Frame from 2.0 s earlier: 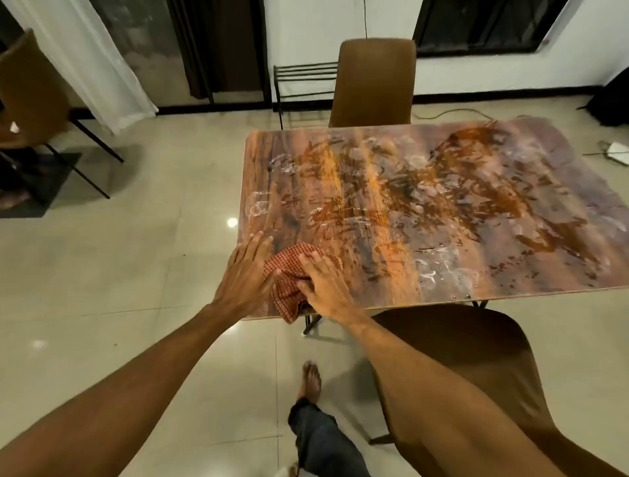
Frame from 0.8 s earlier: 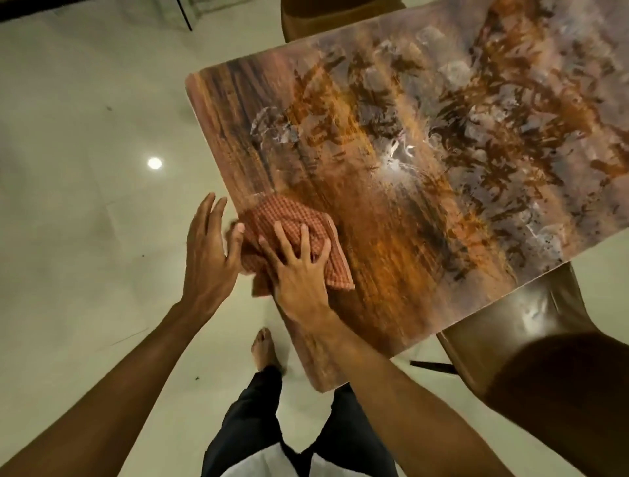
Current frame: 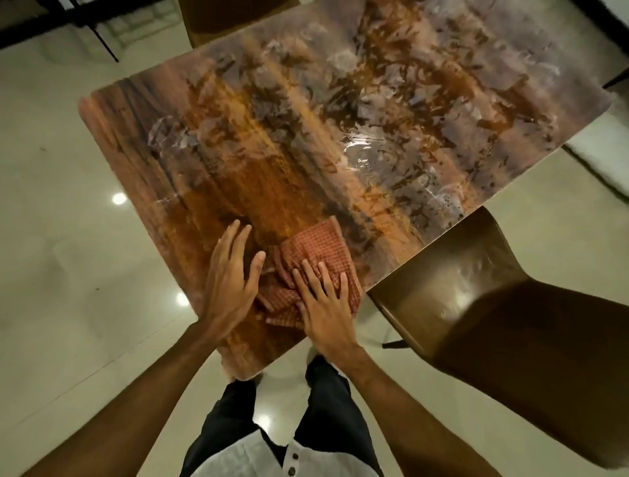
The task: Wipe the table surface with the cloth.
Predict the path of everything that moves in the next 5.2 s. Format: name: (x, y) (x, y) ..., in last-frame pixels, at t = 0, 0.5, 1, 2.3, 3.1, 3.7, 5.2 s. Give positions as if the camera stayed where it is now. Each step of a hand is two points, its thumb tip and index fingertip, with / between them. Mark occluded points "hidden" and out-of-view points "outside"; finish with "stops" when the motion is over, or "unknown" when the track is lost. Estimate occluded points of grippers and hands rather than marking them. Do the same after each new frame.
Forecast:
red checkered cloth: (312, 272) (327, 211) (281, 149) (235, 259) (147, 84) (189, 214) (269, 136)
left hand: (261, 252)/(249, 229) (294, 209)/(279, 187) (178, 140)/(168, 118) (124, 143)/(140, 125) (65, 16)/(79, 10) (125, 126)/(145, 112) (202, 102)/(197, 90)
right hand: (297, 303)/(301, 272) (318, 227)/(322, 200) (264, 160)/(273, 135) (204, 244)/(233, 236) (104, 89)/(134, 71) (169, 224)/(195, 204) (242, 156)/(249, 136)

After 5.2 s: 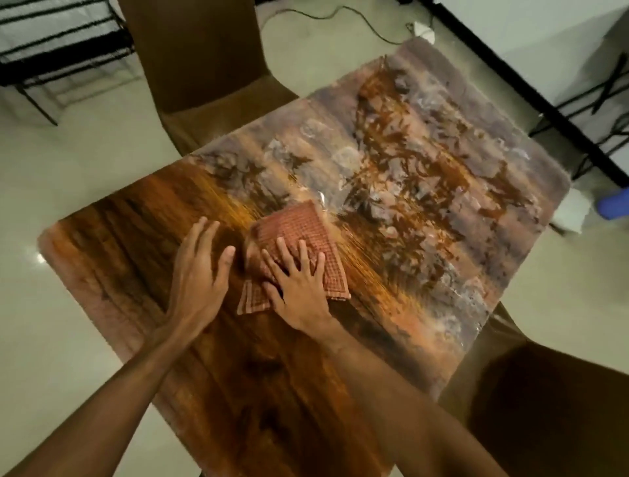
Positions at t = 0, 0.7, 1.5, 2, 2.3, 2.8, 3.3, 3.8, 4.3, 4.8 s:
red checkered cloth: (293, 256) (233, 159) (337, 150) (210, 172) (139, 214) (162, 313) (388, 263) (346, 414) (370, 420) (460, 317)
left hand: (229, 246)/(215, 223) (223, 188)/(198, 172) (247, 192)/(223, 178) (164, 233)/(135, 219) (79, 271)/(42, 258) (48, 376)/(14, 361) (288, 377)/(254, 355) (325, 431)/(287, 408) outside/(316, 457) (504, 366)/(458, 346)
right hand: (266, 283)/(268, 254) (218, 189)/(206, 165) (327, 164)/(325, 141) (200, 191)/(188, 168) (117, 242)/(94, 217) (174, 340)/(141, 317) (383, 283)/(377, 255) (354, 461)/(331, 432) outside/(352, 446) (466, 349)/(449, 325)

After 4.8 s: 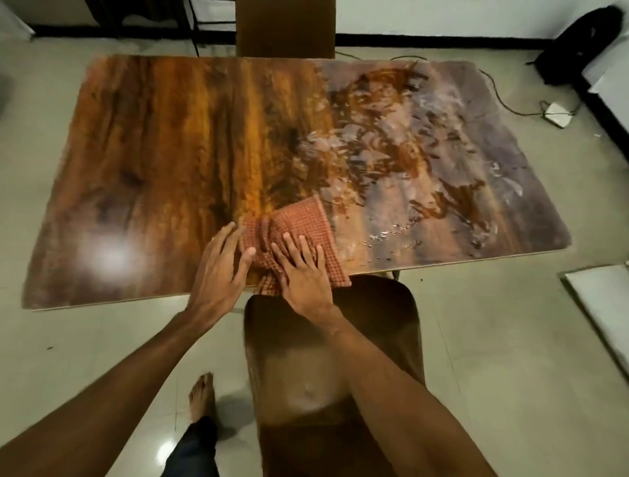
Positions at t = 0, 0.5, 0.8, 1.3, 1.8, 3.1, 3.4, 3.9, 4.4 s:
red checkered cloth: (293, 246) (355, 235) (362, 219) (318, 197) (326, 188) (378, 222) (406, 221) (378, 188) (301, 99)
left hand: (251, 249)/(242, 230) (337, 246)/(318, 226) (306, 237)/(287, 221) (317, 214)/(287, 209) (332, 200)/(301, 201) (400, 250)/(372, 261) (426, 263)/(395, 275) (408, 201)/(378, 213) (342, 121)/(318, 133)
right hand: (279, 275)/(278, 245) (341, 267)/(336, 237) (341, 236)/(338, 211) (317, 227)/(298, 209) (338, 212)/(315, 197) (402, 240)/(377, 242) (431, 246)/(404, 245) (394, 202)/(369, 201) (308, 106)/(289, 96)

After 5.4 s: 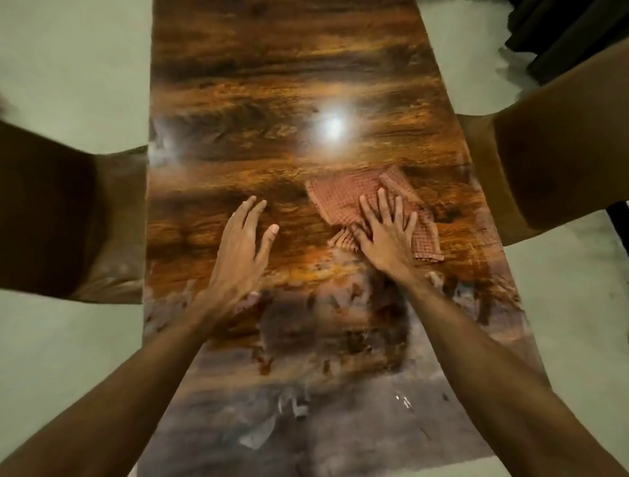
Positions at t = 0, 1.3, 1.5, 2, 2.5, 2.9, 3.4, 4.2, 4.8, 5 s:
red checkered cloth: (375, 211) (379, 333) (314, 399) (199, 438) (275, 436) (406, 421) (507, 398) (383, 301) (377, 245) (415, 239)
left hand: (274, 226)/(263, 203) (242, 396)/(227, 359) (259, 429)/(240, 387) outside outside outside/(235, 450) (457, 448)/(429, 398) (319, 320)/(300, 295) (324, 309)/(297, 287) (401, 276)/(369, 260)
right hand: (357, 229)/(365, 199) (351, 356)/(357, 317) (306, 452)/(288, 410) outside/(170, 437) (256, 465)/(259, 422) (392, 443)/(407, 407) (465, 433)/(480, 388) (356, 333)/(349, 299) (375, 258)/(365, 231) (413, 274)/(394, 245)

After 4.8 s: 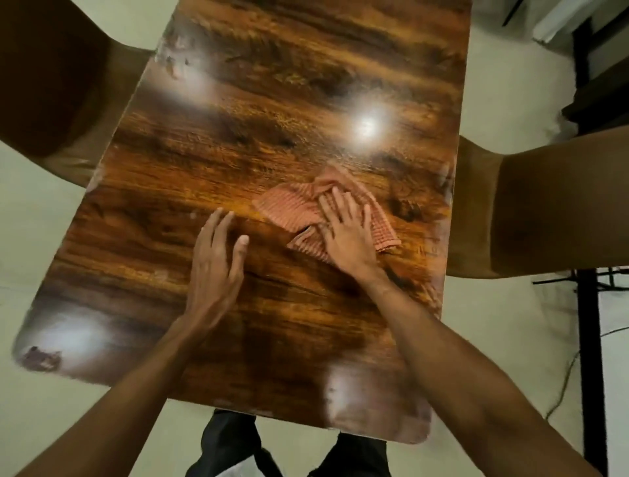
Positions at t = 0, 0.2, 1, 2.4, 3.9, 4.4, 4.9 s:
red checkered cloth: (327, 213) (364, 221) (417, 232) (329, 357) (251, 364) (140, 338) (108, 231)
left hand: (242, 236)/(230, 212) (328, 238)/(309, 217) (393, 272)/(367, 251) (243, 365)/(230, 325) (100, 346)/(126, 304) (64, 300)/(97, 263) (2, 172)/(36, 153)
right hand: (321, 224)/(322, 196) (349, 251)/(343, 218) (422, 261)/(414, 230) (298, 380)/(306, 342) (237, 381)/(263, 353) (93, 363)/(124, 327) (63, 233)/(92, 201)

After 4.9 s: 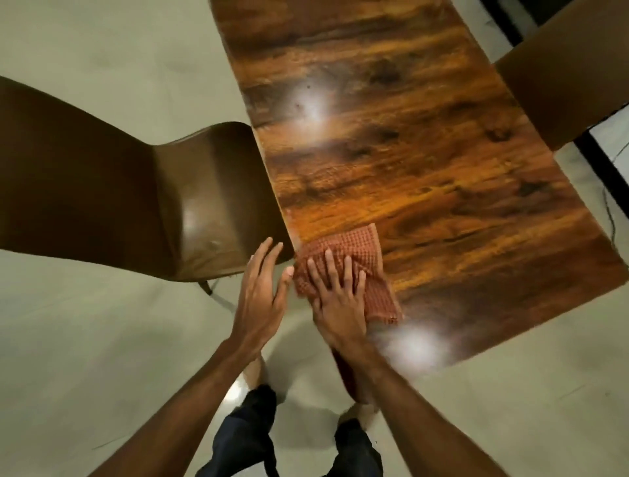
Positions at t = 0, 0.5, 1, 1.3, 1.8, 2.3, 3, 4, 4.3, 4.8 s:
red checkered cloth: (346, 273) (315, 183) (304, 120) (295, 142) (282, 134) (249, 39) outside outside outside (433, 3)
left hand: (289, 265)/(280, 243) (266, 175)/(264, 155) (250, 90)/(252, 76) (195, 58)/(210, 49) (165, 7)/(184, 0) outside outside outside outside outside
right hand: (312, 297)/(314, 260) (282, 195)/(291, 169) (281, 119)/(297, 99) (280, 142)/(304, 128) (269, 124)/(297, 120) (229, 33)/(252, 24) outside outside outside outside

